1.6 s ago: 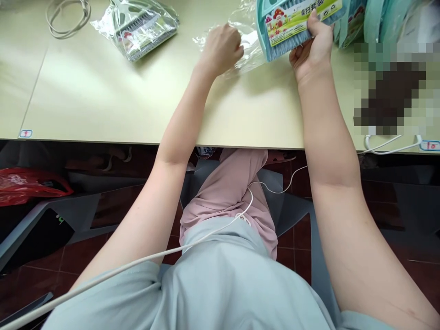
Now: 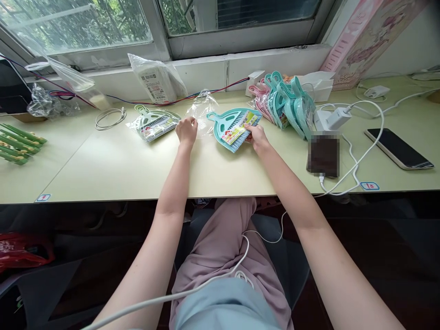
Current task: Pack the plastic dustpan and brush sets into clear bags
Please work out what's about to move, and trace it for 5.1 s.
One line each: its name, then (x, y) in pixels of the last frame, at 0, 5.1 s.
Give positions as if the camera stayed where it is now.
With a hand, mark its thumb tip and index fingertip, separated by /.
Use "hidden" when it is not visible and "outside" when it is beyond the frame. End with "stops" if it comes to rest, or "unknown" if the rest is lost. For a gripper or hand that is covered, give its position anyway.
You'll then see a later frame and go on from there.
teal dustpan and brush set: (234, 127) (234, 114)
clear plastic bag: (201, 110) (221, 98)
left hand: (195, 120)/(197, 122) (223, 115)/(232, 120)

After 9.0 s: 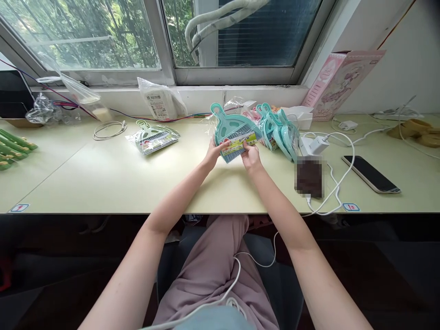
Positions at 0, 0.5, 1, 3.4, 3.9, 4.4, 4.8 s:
teal dustpan and brush set: (235, 133) (237, 135) (235, 133) (200, 162) (199, 164) (228, 136) (248, 132)
clear plastic bag: (232, 125) (234, 126) (234, 126) hidden hidden (229, 138) (248, 134)
left hand: (229, 139)/(225, 133) (236, 149)/(230, 138) (233, 146)/(227, 136) unknown
right hand: (243, 141)/(245, 134) (248, 137)/(247, 136) (246, 137)/(247, 133) (213, 164)/(213, 150) (211, 167)/(210, 153) (234, 144)/(240, 136) (251, 139)/(257, 134)

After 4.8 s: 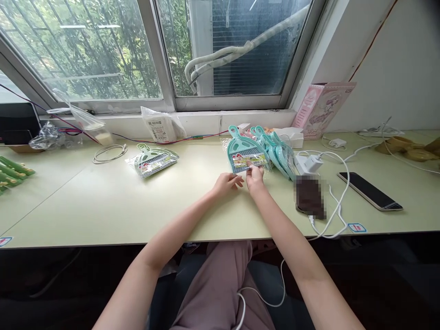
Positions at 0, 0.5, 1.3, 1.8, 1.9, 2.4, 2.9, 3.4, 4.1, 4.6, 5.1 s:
teal dustpan and brush set: (245, 153) (247, 152) (239, 154) (237, 154) (237, 154) (236, 155) (235, 155) (224, 152) (217, 153) stops
clear plastic bag: (245, 155) (247, 154) (239, 155) (237, 156) (237, 156) (236, 157) (235, 157) (224, 154) (216, 156) stops
left hand: (244, 176)/(243, 183) (245, 185)/(245, 187) (233, 168)/(230, 162) (231, 169)/(227, 164) (231, 169)/(227, 164) (231, 169)/(226, 164) (232, 170)/(226, 164) (219, 166)/(217, 158) (210, 165)/(209, 159) stops
right hand: (248, 160)/(254, 155) (251, 158)/(257, 154) (242, 163)/(247, 156) (240, 164)/(246, 157) (239, 164)/(246, 157) (240, 164)/(246, 158) (240, 166)/(245, 158) (240, 164)/(242, 160) (234, 169)/(227, 165) (229, 169)/(224, 160) (227, 170)/(225, 161)

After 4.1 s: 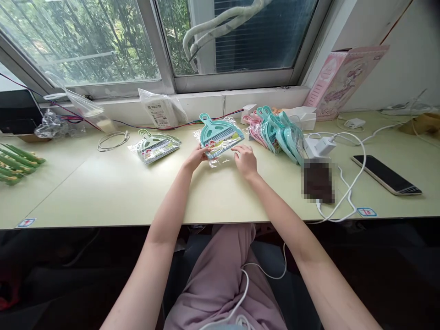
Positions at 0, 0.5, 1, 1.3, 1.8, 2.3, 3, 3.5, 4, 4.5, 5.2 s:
teal dustpan and brush set: (220, 136) (220, 133) (220, 136) (222, 135) (220, 136) (214, 143) (217, 145) (221, 145) (225, 149) (230, 143) (228, 144)
clear plastic bag: (220, 139) (220, 138) (220, 140) (222, 139) (220, 140) (214, 147) (217, 147) (221, 147) (225, 151) (230, 145) (228, 146)
left hand: (213, 149)/(212, 143) (212, 148)/(212, 142) (213, 149)/(212, 142) (213, 149)/(213, 142) (213, 149)/(212, 142) (202, 153)/(201, 148) (206, 156)/(206, 152) (209, 158)/(211, 154) (213, 160)/(215, 155) (213, 143)/(221, 148) (215, 148)/(215, 146)
right hand: (238, 153)/(231, 149) (233, 153)/(228, 144) (231, 154)/(229, 145) (232, 152)/(229, 144) (231, 153)/(228, 146) (237, 150)/(231, 142) (235, 148)/(233, 148) (238, 145)/(236, 146) (238, 150)/(239, 145) (242, 148)/(244, 146) (235, 149)/(239, 146)

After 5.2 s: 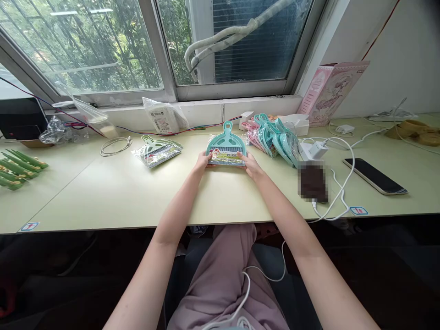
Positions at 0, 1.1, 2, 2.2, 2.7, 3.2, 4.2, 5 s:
teal dustpan and brush set: (227, 148) (226, 149) (226, 150) (228, 149) (226, 150) (223, 151) (222, 134) (222, 134)
clear plastic bag: (227, 150) (226, 151) (226, 152) (228, 151) (227, 152) (223, 153) (222, 135) (222, 135)
left hand: (214, 152)/(214, 151) (224, 160)/(207, 142) (217, 155)/(211, 143) (217, 153)/(210, 142) (215, 158)/(211, 144) (210, 155)/(210, 150) unknown
right hand: (234, 153)/(237, 151) (232, 159)/(236, 152) (236, 155)/(239, 148) (237, 153)/(239, 149) (241, 149)/(241, 149) (252, 141)/(240, 148) (230, 153)/(226, 154) (231, 157)/(225, 157)

